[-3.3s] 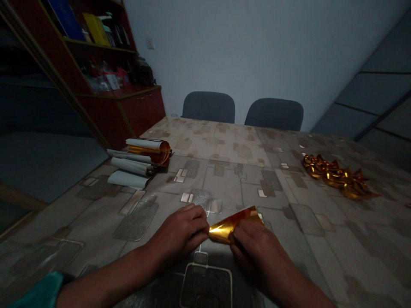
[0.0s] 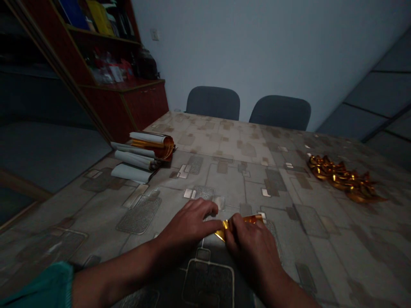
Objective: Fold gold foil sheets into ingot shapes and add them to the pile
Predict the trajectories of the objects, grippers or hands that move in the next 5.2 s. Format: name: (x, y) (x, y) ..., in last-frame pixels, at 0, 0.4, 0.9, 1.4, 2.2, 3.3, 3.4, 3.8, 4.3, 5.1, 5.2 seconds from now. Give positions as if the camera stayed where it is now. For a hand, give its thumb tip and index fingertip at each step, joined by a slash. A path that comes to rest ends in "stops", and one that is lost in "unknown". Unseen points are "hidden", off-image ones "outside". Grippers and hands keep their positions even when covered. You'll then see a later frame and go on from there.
gold foil sheet: (236, 225) (236, 225) (239, 227) (240, 234) (226, 236) (234, 233) (234, 233) (235, 235) (240, 241) (241, 244) (242, 246)
left hand: (215, 226)/(218, 225) (218, 232)/(218, 233) (211, 240)/(224, 235) (209, 255)/(224, 243) (203, 299)/(229, 253) (200, 286)/(217, 233) (198, 273)/(214, 228) (197, 269)/(223, 242) (198, 272)/(225, 254) (229, 241)/(225, 238) (228, 237)/(226, 234)
right hand: (234, 226)/(231, 232) (231, 236)/(224, 239) (237, 265)/(222, 246) (236, 287)/(222, 258) (223, 253)/(223, 231) (230, 257)/(222, 255) (229, 259)/(223, 257) (229, 259)/(224, 263) (255, 228)/(249, 232) (252, 246)/(250, 237) (256, 249)/(255, 244)

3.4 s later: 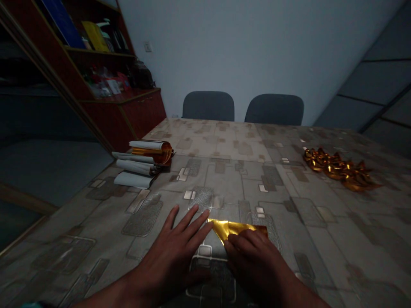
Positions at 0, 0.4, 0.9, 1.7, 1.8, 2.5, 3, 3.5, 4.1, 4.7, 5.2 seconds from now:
gold foil sheet: (235, 229) (235, 231) (241, 237) (242, 239) (242, 241) (229, 229) (234, 213) (231, 218) (232, 221) (227, 230) (233, 217)
left hand: (203, 270)/(215, 226) (202, 266)/(224, 238) (202, 269)/(226, 249) (229, 237)/(226, 235) (228, 233)/(227, 231) (217, 220)/(224, 197) (219, 217)/(225, 214) (225, 224)/(231, 222) (221, 222)/(228, 221) (226, 227)/(232, 226) (232, 258)/(230, 235)
right hand: (232, 255)/(225, 253) (231, 255)/(227, 258) (254, 223)/(249, 227) (253, 241)/(250, 232) (257, 243)/(255, 238) (240, 227)/(240, 232) (245, 215)/(243, 203) (241, 225)/(231, 223) (252, 250)/(249, 267) (234, 240)/(227, 239) (233, 231)/(231, 235)

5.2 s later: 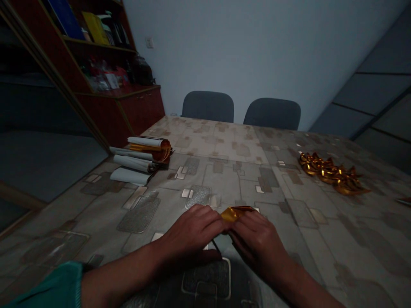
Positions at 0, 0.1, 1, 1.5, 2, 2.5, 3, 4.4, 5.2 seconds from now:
gold foil sheet: (230, 216) (229, 217) (224, 223) (224, 223) (221, 224) (221, 225) (221, 224) (227, 222) (227, 223)
left hand: (227, 256)/(226, 234) (223, 242)/(221, 235) (214, 239)/(217, 241) (207, 229)/(205, 232) (206, 224)/(204, 226) (207, 221)/(205, 222) (207, 218)/(206, 218) (202, 247)/(223, 229) (203, 251)/(224, 235)
right hand: (230, 230)/(227, 234) (228, 234)/(226, 235) (225, 249)/(224, 240) (225, 234)/(229, 244) (228, 229)/(231, 243) (228, 228)/(229, 237) (227, 225)/(229, 231) (235, 241)/(218, 234) (236, 247)/(219, 247)

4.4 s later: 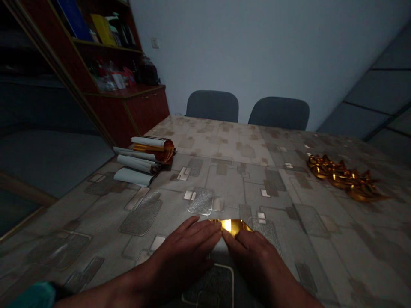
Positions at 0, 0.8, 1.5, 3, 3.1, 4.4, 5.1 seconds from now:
gold foil sheet: (231, 227) (231, 227) (232, 231) (236, 233) (234, 231) (227, 221) (225, 220)
left hand: (204, 251)/(226, 234) (205, 256)/(228, 240) (206, 254)/(232, 245) (210, 261)/(227, 241) (210, 257)/(225, 239) (202, 263)/(227, 235) (208, 269)/(222, 225)
right hand: (238, 247)/(221, 238) (240, 254)/(221, 253) (243, 235)/(238, 248) (245, 220)/(239, 221) (247, 229)/(241, 226) (229, 236)/(220, 224) (231, 234)/(222, 225)

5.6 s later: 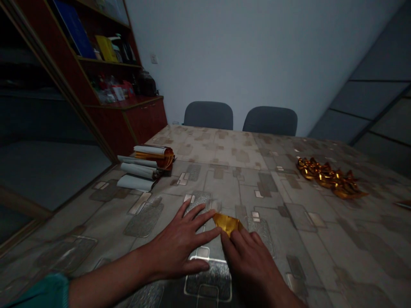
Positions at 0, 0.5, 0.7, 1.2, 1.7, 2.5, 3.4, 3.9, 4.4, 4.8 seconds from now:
gold foil sheet: (227, 225) (230, 227) (230, 228) (234, 232) (229, 233) (233, 229) (226, 239) (223, 241) (224, 241) (223, 238)
left hand: (206, 270)/(223, 231) (204, 240)/(218, 222) (203, 234)/(216, 217) (218, 218)/(220, 217) (217, 228)/(221, 222) (218, 232)/(219, 240) (217, 234)/(216, 238) (211, 242)/(215, 249) (213, 243)/(217, 249) (215, 247)/(212, 248)
right hand: (223, 248)/(219, 234) (213, 266)/(219, 237) (213, 268)/(219, 237) (252, 229)/(244, 229) (247, 235)/(243, 232) (247, 228)/(246, 240) (238, 248)/(234, 252) (235, 253)/(233, 254) (239, 246)/(235, 252) (237, 243)/(234, 250)

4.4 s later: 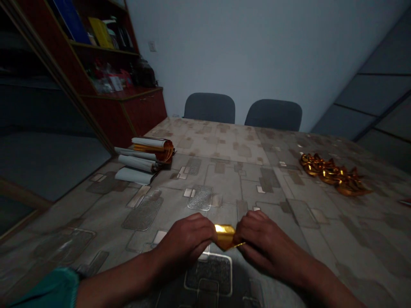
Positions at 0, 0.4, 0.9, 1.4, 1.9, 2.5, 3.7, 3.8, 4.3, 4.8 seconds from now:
left hand: (213, 238)/(217, 244) (215, 241)/(212, 242) (213, 230)/(213, 238) (215, 235)/(220, 237) (215, 235)/(217, 237) (215, 243)/(230, 236) (216, 240)/(230, 232) (218, 241)/(231, 232) (210, 248)/(231, 239) (197, 258)/(213, 239)
right hand: (240, 241)/(235, 247) (237, 238)/(234, 244) (236, 231)/(233, 232) (232, 234)/(229, 234) (232, 233)/(229, 233) (232, 233)/(230, 228) (239, 251)/(237, 228) (236, 258)/(232, 230) (232, 273)/(225, 237) (234, 279)/(226, 240)

